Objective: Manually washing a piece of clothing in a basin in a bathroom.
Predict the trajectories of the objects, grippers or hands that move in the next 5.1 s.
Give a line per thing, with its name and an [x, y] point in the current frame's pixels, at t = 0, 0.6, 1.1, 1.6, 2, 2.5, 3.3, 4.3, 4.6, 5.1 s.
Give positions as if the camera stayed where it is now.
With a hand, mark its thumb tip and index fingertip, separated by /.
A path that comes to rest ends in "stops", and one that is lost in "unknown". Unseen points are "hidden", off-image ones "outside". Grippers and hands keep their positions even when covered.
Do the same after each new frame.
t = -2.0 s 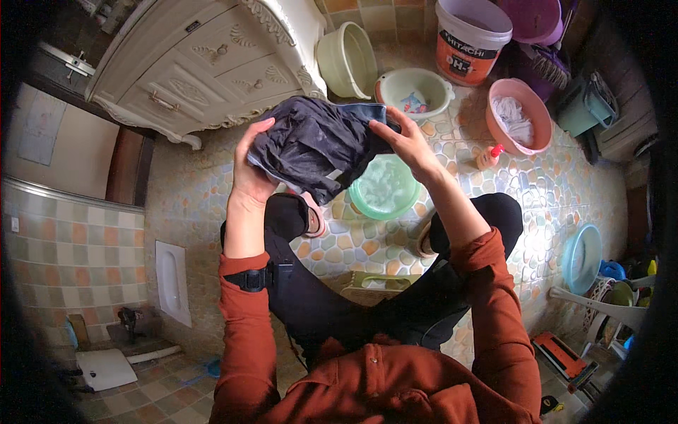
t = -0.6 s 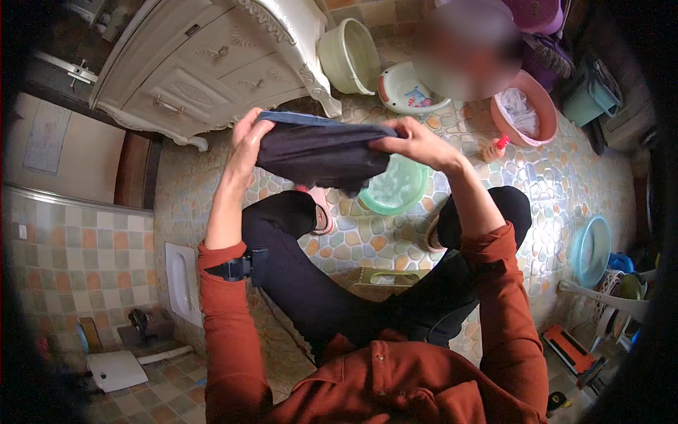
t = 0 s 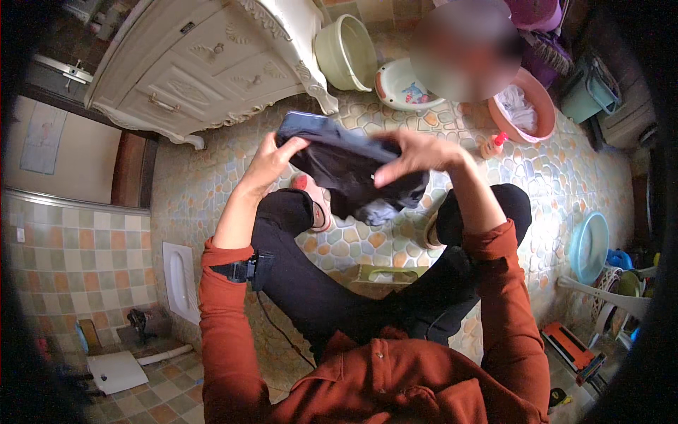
dark underwear with blue waistband: [350, 170] [356, 166] [375, 173] [372, 168] [360, 162] [394, 174] [398, 185] [402, 183] [403, 179] [400, 173]
left hand: [310, 141]/[316, 141] [342, 150]/[343, 147] [403, 136]/[385, 154] [384, 120]/[369, 140] [344, 128]/[342, 139] [373, 164]/[367, 158] [388, 188]/[380, 169] [393, 149]/[389, 159] [384, 167]/[382, 165] [373, 189]/[365, 173]
right hand: [379, 177]/[369, 150] [377, 113]/[363, 118] [383, 125]/[371, 135] [373, 139]/[363, 144] [373, 138]/[382, 136] [411, 163]/[414, 158] [403, 179]/[408, 167] [403, 164]/[395, 166] [416, 158]/[421, 159] [413, 159]/[424, 149]

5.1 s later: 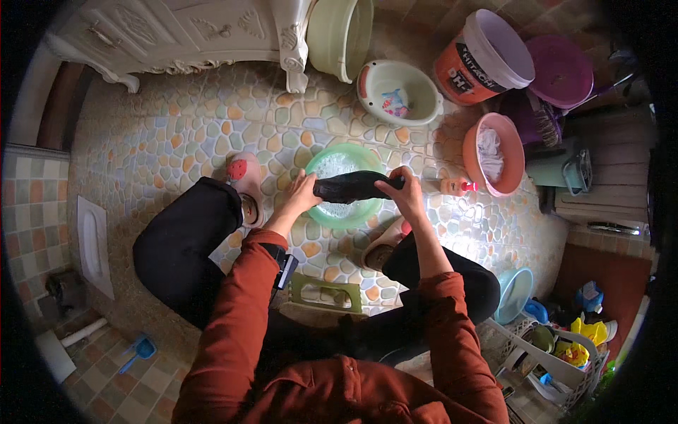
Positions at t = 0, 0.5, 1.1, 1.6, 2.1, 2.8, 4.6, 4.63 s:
left hand: [319, 198]/[314, 177] [313, 197]/[316, 175] [330, 192]/[328, 175] [273, 155]/[262, 153] [244, 167]/[245, 153] [86, 301]/[89, 293] [34, 112]/[39, 109] [34, 106]/[39, 103]
right hand: [379, 185]/[392, 176] [389, 205]/[399, 192] [367, 211]/[372, 193] [375, 184]/[369, 173] [334, 162]/[332, 154] [67, 69]/[81, 61] unknown

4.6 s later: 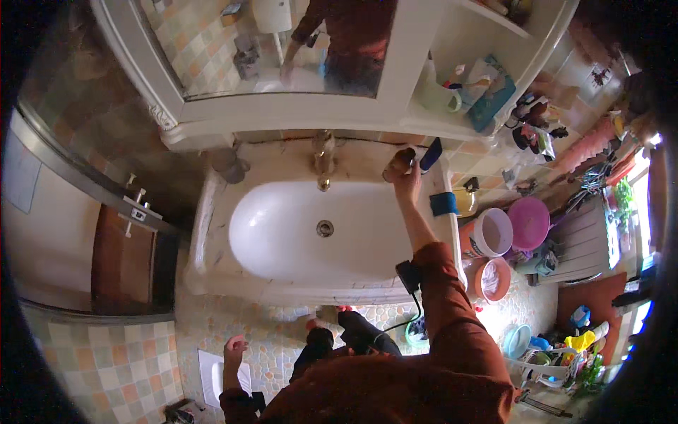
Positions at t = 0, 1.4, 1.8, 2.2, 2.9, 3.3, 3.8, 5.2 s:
brown bottle with black cap: [398, 165] [406, 153] [406, 153] [406, 153] [406, 153] hidden hidden hidden
left hand: [241, 343]/[241, 339] [276, 324]/[279, 319] [342, 340]/[345, 331] [371, 363]/[369, 354] [454, 339]/[452, 337] [474, 330]/[472, 329] [449, 320]/[448, 317] [433, 317]/[433, 311]
right hand: [390, 168]/[405, 161] [458, 365]/[463, 359] [447, 394]/[447, 391] [461, 393]/[459, 389] [479, 349]/[476, 344] [468, 342]/[464, 339] [454, 344]/[450, 343] [448, 344]/[448, 341]

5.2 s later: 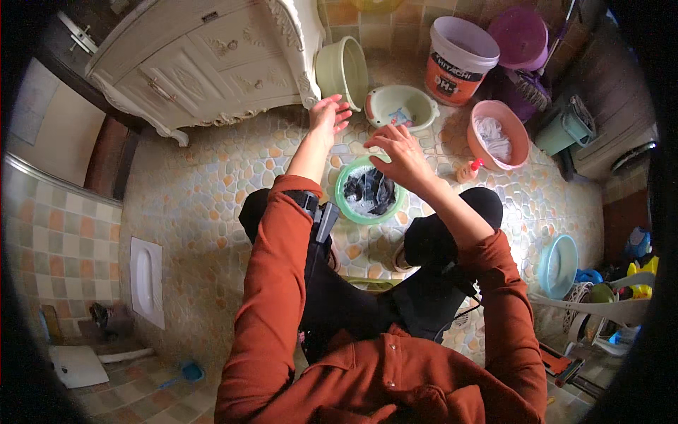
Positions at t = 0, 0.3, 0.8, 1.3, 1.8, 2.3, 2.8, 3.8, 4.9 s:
left hand: [337, 105]/[339, 97] [317, 109]/[318, 104] [311, 117]/[310, 109] [334, 143]/[334, 138] [337, 120]/[335, 110] [292, 90]/[294, 91] [291, 111]/[286, 106] [358, 190]/[355, 181] [396, 188]/[388, 186]
right hand: [376, 160]/[371, 146] [332, 222]/[330, 190] [315, 235]/[313, 201] [314, 257]/[300, 216] [313, 251]/[299, 216] [320, 241]/[302, 205] [367, 148]/[364, 127] [380, 206]/[383, 183] [378, 172]/[369, 181]

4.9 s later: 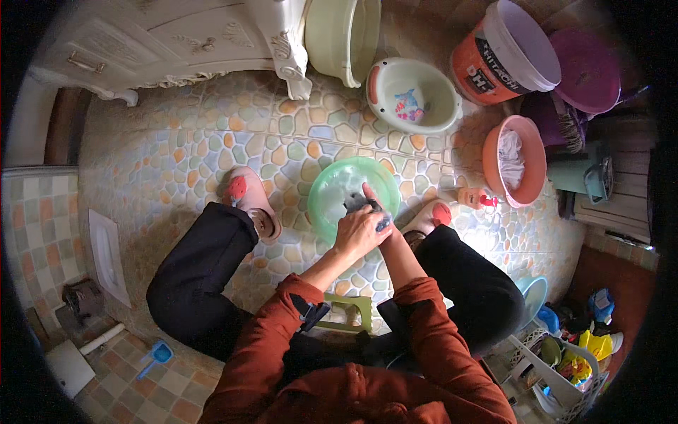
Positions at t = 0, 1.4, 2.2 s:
dark underwear with blue waistband: [366, 210] [365, 223] [376, 223]
left hand: [389, 226]/[379, 217] [336, 222]/[338, 207] [334, 200]/[337, 193]
right hand: [368, 185]/[355, 198] [401, 223]/[394, 210] [416, 192]/[405, 189]

